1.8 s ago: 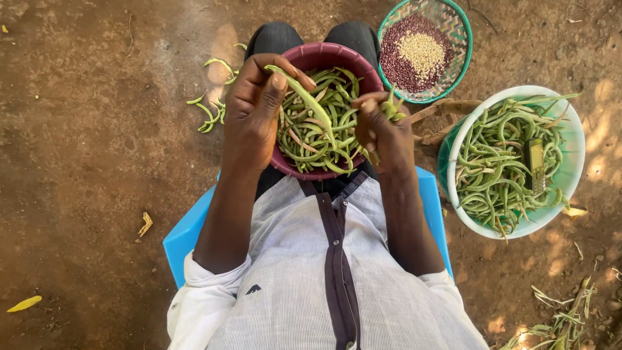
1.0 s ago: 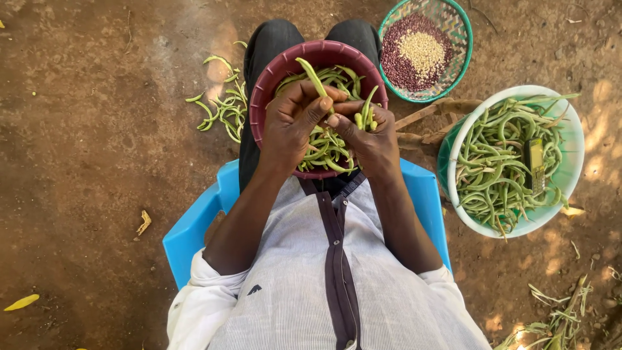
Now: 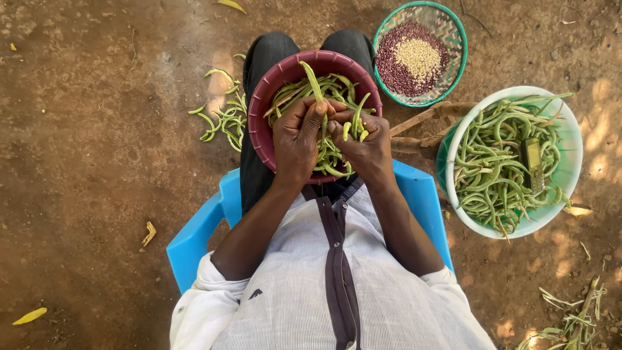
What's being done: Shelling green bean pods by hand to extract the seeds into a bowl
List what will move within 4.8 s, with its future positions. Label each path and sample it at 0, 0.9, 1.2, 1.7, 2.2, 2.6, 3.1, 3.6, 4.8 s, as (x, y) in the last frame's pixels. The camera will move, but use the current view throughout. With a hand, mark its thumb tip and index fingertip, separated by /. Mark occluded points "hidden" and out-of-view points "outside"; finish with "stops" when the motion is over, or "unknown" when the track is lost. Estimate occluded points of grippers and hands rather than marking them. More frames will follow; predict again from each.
long pale green bean pod: (319, 97) (316, 102) (320, 106) (323, 112) (318, 113) (319, 119) (321, 121) (321, 124) (332, 119)
left hand: (320, 100)/(333, 114) (314, 95)/(328, 110) (319, 103)/(333, 116) (324, 104)/(338, 114) (317, 96)/(328, 106) (318, 101)/(331, 112) (322, 100)/(337, 106) (322, 101)/(335, 104) (330, 98)/(336, 90)
right hand: (327, 121)/(326, 115) (324, 122)/(320, 115) (329, 121)/(324, 118) (329, 121)/(326, 115) (326, 123)/(322, 114) (327, 123)/(325, 118) (330, 119)/(326, 113) (330, 120)/(328, 118) (341, 117)/(334, 118)

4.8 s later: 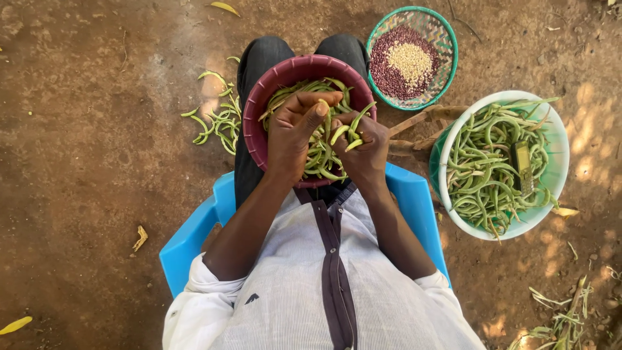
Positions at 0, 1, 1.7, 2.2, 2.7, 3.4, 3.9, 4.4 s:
long pale green bean pod: (328, 124) (323, 132) (325, 115) (322, 105) (320, 107) (307, 110) (304, 104) (302, 100)
handful of green bean pods: (351, 132) (351, 124) (349, 123) (345, 119) (333, 125) (326, 122) (323, 120) (331, 116)
left hand: (326, 105)/(331, 96) (326, 98)/(333, 103) (324, 99)/(332, 97) (319, 101)/(326, 97) (312, 111)/(326, 98) (296, 94)/(305, 97) (283, 86)/(296, 86) (279, 79)/(288, 78)
right hand: (337, 122)/(330, 124) (329, 116)/(325, 111) (333, 111)/(328, 109) (333, 106)/(328, 103) (319, 116)/(326, 108) (312, 115)/(311, 109) (318, 117)/(315, 104) (321, 115)/(313, 103)

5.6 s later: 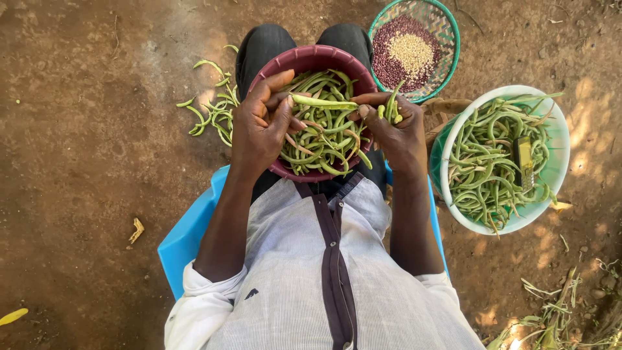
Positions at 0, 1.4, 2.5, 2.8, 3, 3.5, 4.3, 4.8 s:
long pale green bean pod: (324, 103) (160, 61) (207, 76) stops
handful of green bean pods: (391, 110) (375, 120) (298, 108) (295, 108) (297, 105) (294, 105) (299, 109) (297, 112)
black mobile phone: (524, 161) (524, 161) (524, 161) (524, 161) (524, 161) (523, 157) (564, 157) (596, 152)
left hand: (287, 99)/(291, 72) (176, 82)/(160, 66) (290, 91)/(304, 80) (298, 94)/(305, 87) (309, 102)/(317, 98) (315, 110)/(319, 109) (314, 113)/(323, 102) (318, 110)/(318, 110)
right hand: (359, 110)/(353, 99) (373, 100)/(353, 88) (301, 135)/(297, 109) (309, 153)/(305, 134) (413, 130)/(416, 128) (531, 159)/(522, 165) (549, 165)/(565, 164) (610, 151)/(614, 138)

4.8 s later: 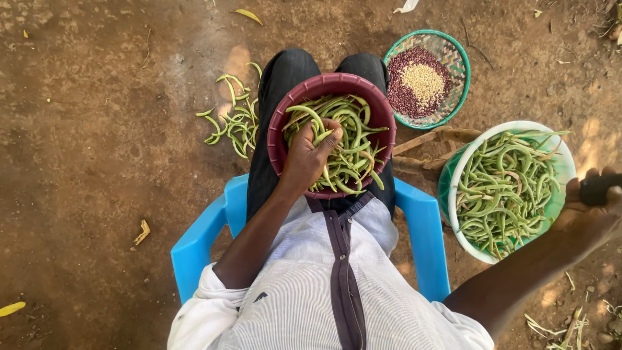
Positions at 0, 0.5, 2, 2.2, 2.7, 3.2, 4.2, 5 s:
handful of green bean pods: (319, 131) (321, 130) (344, 133) (340, 147) (318, 136) (312, 138) (310, 135) (315, 141)
black mobile phone: (601, 190) (582, 138) (536, 192) stops
curved green bean pod: hidden hidden (338, 107) (334, 117) (352, 120) (330, 130) (338, 136) (338, 141)
left hand: (339, 132)/(338, 131) (332, 130)/(334, 119) (350, 142)/(359, 137) (350, 152)/(361, 150) (341, 135)/(343, 132) (336, 128)/(338, 133) (334, 125)/(340, 127) (343, 129)/(342, 134)
right hand: (614, 190)/(618, 177) (565, 146)/(593, 134) (386, 134)/(374, 122) (356, 126)/(344, 128) (355, 142)/(352, 135) (339, 152)/(332, 143) (341, 147)/(335, 141) (345, 149)/(340, 147)

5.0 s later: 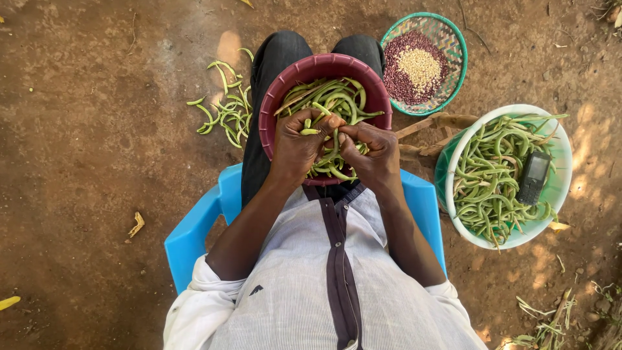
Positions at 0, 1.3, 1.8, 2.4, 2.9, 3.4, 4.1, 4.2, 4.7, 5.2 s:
curved green bean pod: (333, 128) (334, 129) (338, 134) (339, 112) (334, 115) (332, 126) (333, 131) (335, 132) stops
left hand: (338, 116)/(338, 120) (333, 112)/(338, 115) (335, 120)/(337, 118) (339, 116)/(341, 112) (332, 112)/(336, 103) (332, 120)/(336, 117) (332, 116)/(334, 119) (333, 118)/(335, 120) stops
right hand: (340, 137)/(335, 134) (340, 130)/(335, 126) (338, 128)/(332, 131) (349, 118)/(340, 118) (333, 132)/(335, 129) (335, 132)/(330, 132) (339, 126)/(331, 131) (340, 127)/(333, 133) (338, 128)/(331, 133) (342, 122)/(333, 127)

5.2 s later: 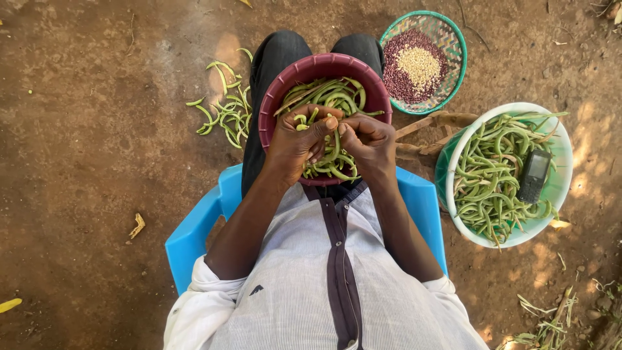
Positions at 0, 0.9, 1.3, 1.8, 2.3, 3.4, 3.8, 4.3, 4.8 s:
handful of green bean pods: (302, 123) (295, 119) (302, 129) (296, 127) (312, 133) (312, 134) (323, 143) (321, 141) (312, 138)
curved green bean pod: (336, 135) (329, 118) (336, 117) (332, 123) (354, 122) (360, 128) (368, 126) (365, 128) (359, 133)
left hand: (334, 120)/(339, 116) (322, 106)/(329, 103) (333, 114)/(332, 95) (330, 115)/(327, 109) (340, 122)/(340, 116) (335, 122)/(338, 117) (340, 126)/(345, 128) (336, 124)/(341, 127) (334, 122)/(335, 115)
right hand: (342, 121)/(333, 126) (329, 132)/(330, 126) (338, 131)/(339, 123) (333, 134)/(334, 123) (342, 125)/(343, 113) (343, 131)/(345, 121) (349, 122)/(350, 114) (343, 123)/(345, 116) (338, 129)/(343, 122)

